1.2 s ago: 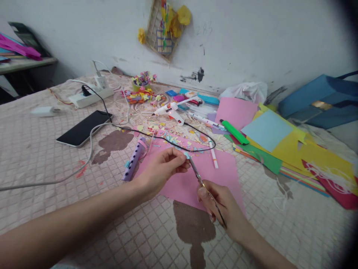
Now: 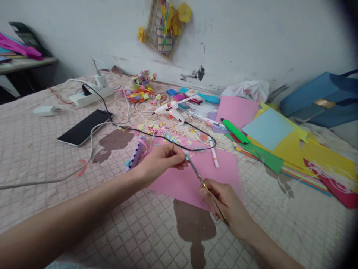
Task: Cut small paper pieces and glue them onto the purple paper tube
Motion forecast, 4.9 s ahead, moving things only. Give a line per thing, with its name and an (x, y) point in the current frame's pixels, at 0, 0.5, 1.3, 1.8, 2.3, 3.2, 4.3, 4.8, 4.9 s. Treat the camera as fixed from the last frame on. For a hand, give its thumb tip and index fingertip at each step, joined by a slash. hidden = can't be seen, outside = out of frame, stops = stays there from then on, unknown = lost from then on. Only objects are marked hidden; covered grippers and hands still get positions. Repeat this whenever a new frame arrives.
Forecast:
gold-handled scissors: (205, 187) (204, 187) (203, 186) (202, 187) (202, 188) (202, 192) (204, 194) stops
small light blue paper piece: (187, 157) (188, 155) (188, 154) (188, 155) (186, 157) (182, 160) (179, 166) stops
left hand: (188, 156)/(184, 159) (188, 156)/(185, 159) (188, 155)/(185, 159) (188, 156)/(185, 159) (187, 158)/(183, 159) (184, 161)/(180, 162) (181, 168)/(179, 167) stops
right hand: (195, 190)/(208, 202) (199, 186)/(204, 202) (197, 187)/(202, 202) (197, 188)/(203, 204) (195, 190)/(204, 205) (195, 193)/(205, 210) (201, 197)/(206, 214) (201, 197)/(210, 215) (201, 197)/(210, 215)

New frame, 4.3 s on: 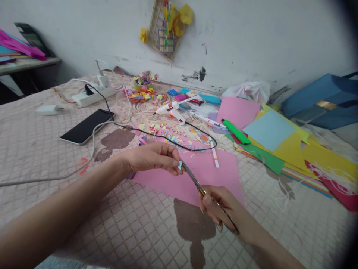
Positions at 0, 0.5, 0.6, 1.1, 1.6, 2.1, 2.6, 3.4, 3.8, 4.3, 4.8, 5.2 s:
gold-handled scissors: (204, 194) (205, 195) (204, 195) (208, 184) (215, 173) (211, 177) (208, 181) (204, 184) (203, 184) (203, 184) (206, 185) (208, 185)
small light blue paper piece: (180, 165) (179, 166) (179, 166) (185, 163) (198, 174) (196, 181) (193, 162) (189, 156) stops
left hand: (181, 167)/(180, 166) (181, 168)/(177, 167) (181, 167)/(177, 167) (188, 165)/(183, 165) (199, 174)/(197, 177) (200, 181)/(196, 183) (195, 161)/(190, 165) (190, 156)/(186, 160) stops
right hand: (201, 196)/(206, 213) (201, 196)/(210, 214) (201, 196)/(210, 214) (205, 183)/(202, 200) (199, 181)/(199, 182) (199, 184)/(201, 188) (202, 182)/(205, 197) (195, 187)/(200, 200) (195, 185)/(201, 199) (195, 186)/(200, 199) (200, 186)/(204, 201) (202, 187)/(211, 203)

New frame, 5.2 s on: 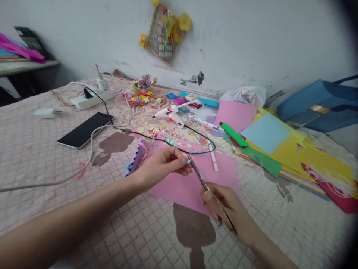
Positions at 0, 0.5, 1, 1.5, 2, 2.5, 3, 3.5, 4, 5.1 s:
gold-handled scissors: (208, 190) (207, 190) (208, 190) (233, 166) stops
small light blue paper piece: (189, 161) (188, 162) (187, 162) (173, 167) (172, 176) (172, 176) (172, 176) (172, 176) (172, 176) (171, 169)
left hand: (190, 161)/(184, 164) (190, 161)/(184, 164) (189, 161)/(185, 165) (176, 163)/(173, 165) (171, 164)/(174, 170) (178, 160)/(175, 166) (161, 129)/(158, 133) (140, 145)/(143, 146) (159, 158)/(162, 162) (162, 168)/(167, 171)
right hand: (201, 192)/(210, 208) (200, 190)/(210, 206) (200, 193)/(208, 208) (228, 168)/(236, 177) (237, 167)/(240, 171) (218, 175)/(213, 175) (216, 176)/(213, 180) (208, 176)/(204, 174) (178, 174)/(173, 176) (177, 174)/(173, 176)

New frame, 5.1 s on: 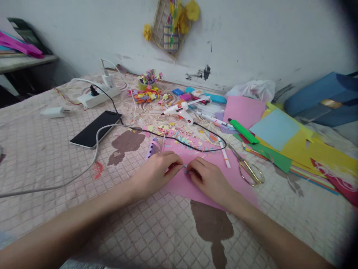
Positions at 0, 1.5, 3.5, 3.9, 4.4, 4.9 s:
small light blue paper piece: (186, 167) (187, 169) (139, 151) (141, 149) (139, 160) (144, 182)
white hot glue gun: (180, 110) (180, 110) (178, 110) (188, 94) (189, 120) (179, 139)
left hand: (180, 166)/(184, 169) (181, 168)/(184, 171) (136, 152)/(136, 154) (139, 149)/(138, 151) (137, 160)/(135, 162) (135, 183)/(138, 186)
right hand: (192, 172)/(188, 173) (187, 171)/(190, 178) (181, 122)/(183, 119) (188, 107)/(192, 110) (194, 130)/(199, 127) unknown

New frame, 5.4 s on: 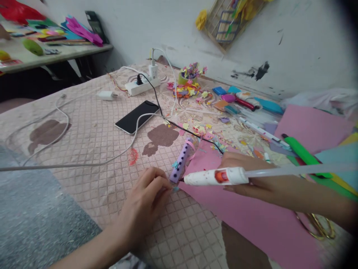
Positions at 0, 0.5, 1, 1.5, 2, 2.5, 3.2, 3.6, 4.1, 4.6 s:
small light blue paper piece: (176, 189) (175, 188) (176, 187) (176, 188) (176, 188) (179, 183) hidden hidden hidden hidden
white hot glue gun: (218, 177) (209, 179) (208, 179) (214, 180) (215, 182) (234, 178) (247, 177) (258, 163) (254, 121) (261, 116)
left hand: (166, 189)/(171, 191) (167, 188)/(171, 191) (167, 188)/(171, 190) (167, 188)/(172, 190) (168, 189)/(171, 192) (172, 184)/(175, 185) (171, 181)/(174, 183) (172, 181)/(175, 178) (172, 180)/(174, 175) (173, 179)/(172, 174)
right hand: (227, 185)/(230, 186) (221, 183)/(226, 189) (219, 183)/(224, 189) (223, 184)/(228, 190) (221, 185)/(224, 190) (232, 186)/(237, 188) (240, 184)/(246, 185) (246, 174)/(244, 172) (246, 131)/(246, 134) (252, 132)/(248, 131)

